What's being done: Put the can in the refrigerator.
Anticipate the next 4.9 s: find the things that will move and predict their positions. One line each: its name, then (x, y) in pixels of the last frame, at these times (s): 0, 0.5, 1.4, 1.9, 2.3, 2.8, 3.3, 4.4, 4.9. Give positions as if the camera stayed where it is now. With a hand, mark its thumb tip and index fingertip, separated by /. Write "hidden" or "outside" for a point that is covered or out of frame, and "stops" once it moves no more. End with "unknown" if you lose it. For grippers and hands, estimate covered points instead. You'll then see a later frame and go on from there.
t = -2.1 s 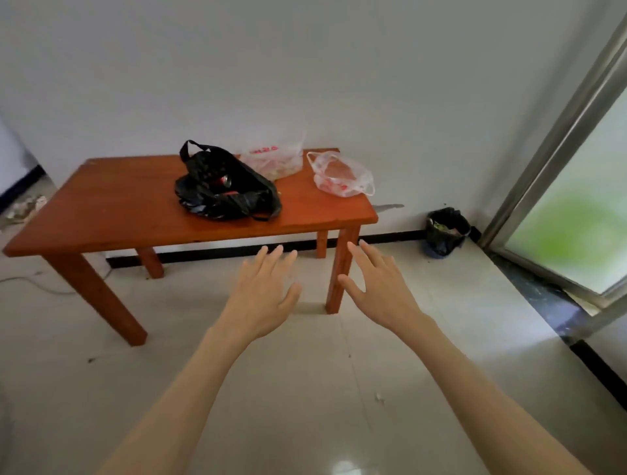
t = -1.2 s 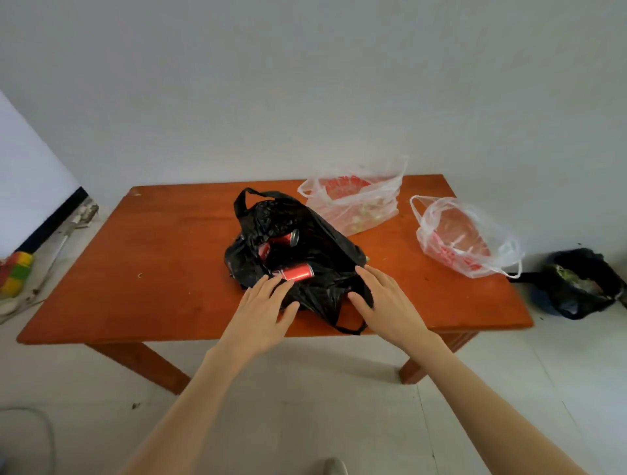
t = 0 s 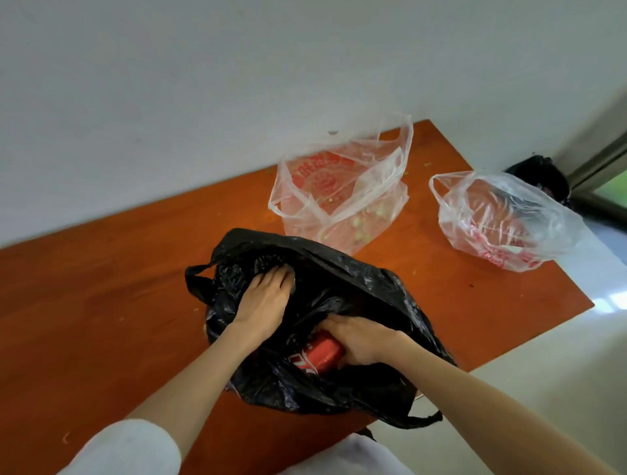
red cola can: (318, 355) (345, 305) (358, 303) (449, 309) outside hidden hidden hidden hidden
red cola can: (285, 290) (286, 280) (303, 287) (349, 289) (552, 472) outside hidden hidden hidden
left hand: (279, 300)/(292, 266) (287, 289)/(287, 255) (320, 298)/(296, 264) (363, 271)/(342, 235) (600, 467)/(564, 383) unknown
right hand: (336, 363)/(319, 324) (342, 319)/(336, 275) (353, 325)/(356, 275) (443, 306)/(469, 267) outside unknown

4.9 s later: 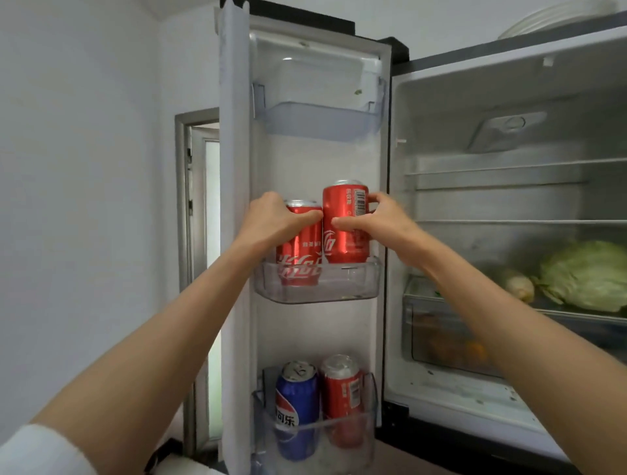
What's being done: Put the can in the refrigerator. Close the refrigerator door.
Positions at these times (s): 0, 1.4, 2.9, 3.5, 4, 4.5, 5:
red cola can: (346, 222) (347, 247) hidden hidden hidden hidden hidden
left hand: (322, 207)/(300, 218) (308, 228)/(285, 208) unknown
right hand: (330, 223)/(352, 196) (346, 241)/(364, 209) unknown

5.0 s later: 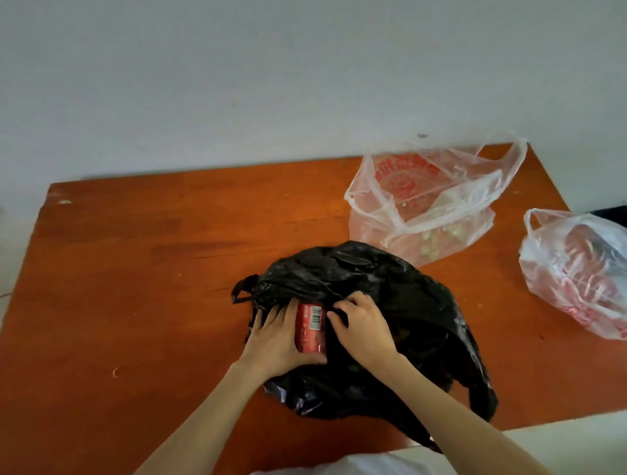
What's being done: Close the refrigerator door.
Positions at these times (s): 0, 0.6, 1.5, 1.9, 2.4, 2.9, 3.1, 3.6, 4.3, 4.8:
black plastic bag: (367, 333) (343, 345) (343, 345) (343, 345) hidden hidden hidden hidden hidden hidden
left hand: (329, 358)/(298, 290) (293, 338)/(303, 300) outside unknown
right hand: (328, 308)/(334, 304) (301, 331)/(318, 325) outside unknown

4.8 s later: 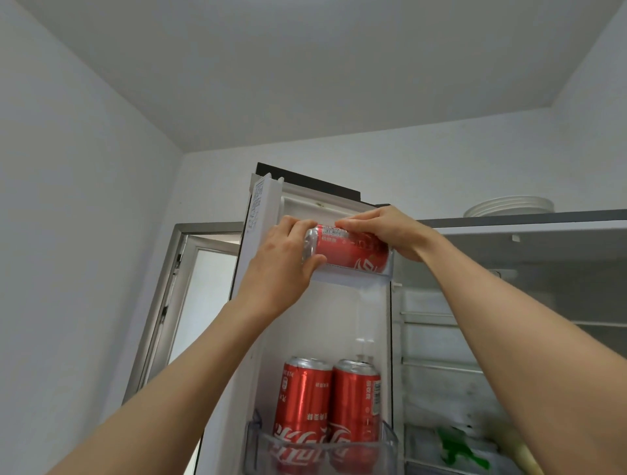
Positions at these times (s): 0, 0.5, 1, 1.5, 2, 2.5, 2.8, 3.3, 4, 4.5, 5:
red cola can: (348, 248) (332, 253) (332, 253) (332, 253) hidden hidden hidden hidden hidden hidden hidden
left refrigerator door: (309, 343) (309, 343) (286, 394) (313, 401) (429, 440) (454, 412) (435, 394) (425, 400) (404, 387) (428, 395) (428, 395)
left hand: (325, 252)/(314, 214) (299, 319)/(288, 262) (220, 471)/(223, 397) outside/(221, 400) outside/(362, 440) outside/(538, 470) outside/(508, 457) outside/(509, 457) outside/(511, 458) outside outside
right hand: (339, 225)/(333, 225) (336, 291)/(341, 251) outside/(270, 434) outside/(365, 456) outside/(521, 464) outside outside outside outside outside unknown

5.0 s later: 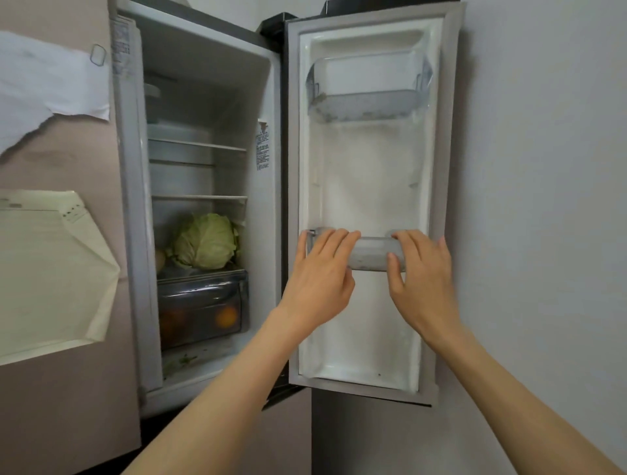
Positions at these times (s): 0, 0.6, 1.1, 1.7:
right refrigerator door: (370, 206) (358, 221) (280, 243) (263, 214)
left hand: (345, 267)/(355, 231) (297, 275)/(300, 238) (147, 273)/(149, 229) outside
right hand: (394, 253)/(394, 237) (360, 263)/(372, 219) (193, 282)/(202, 236) (145, 246)/(162, 203)

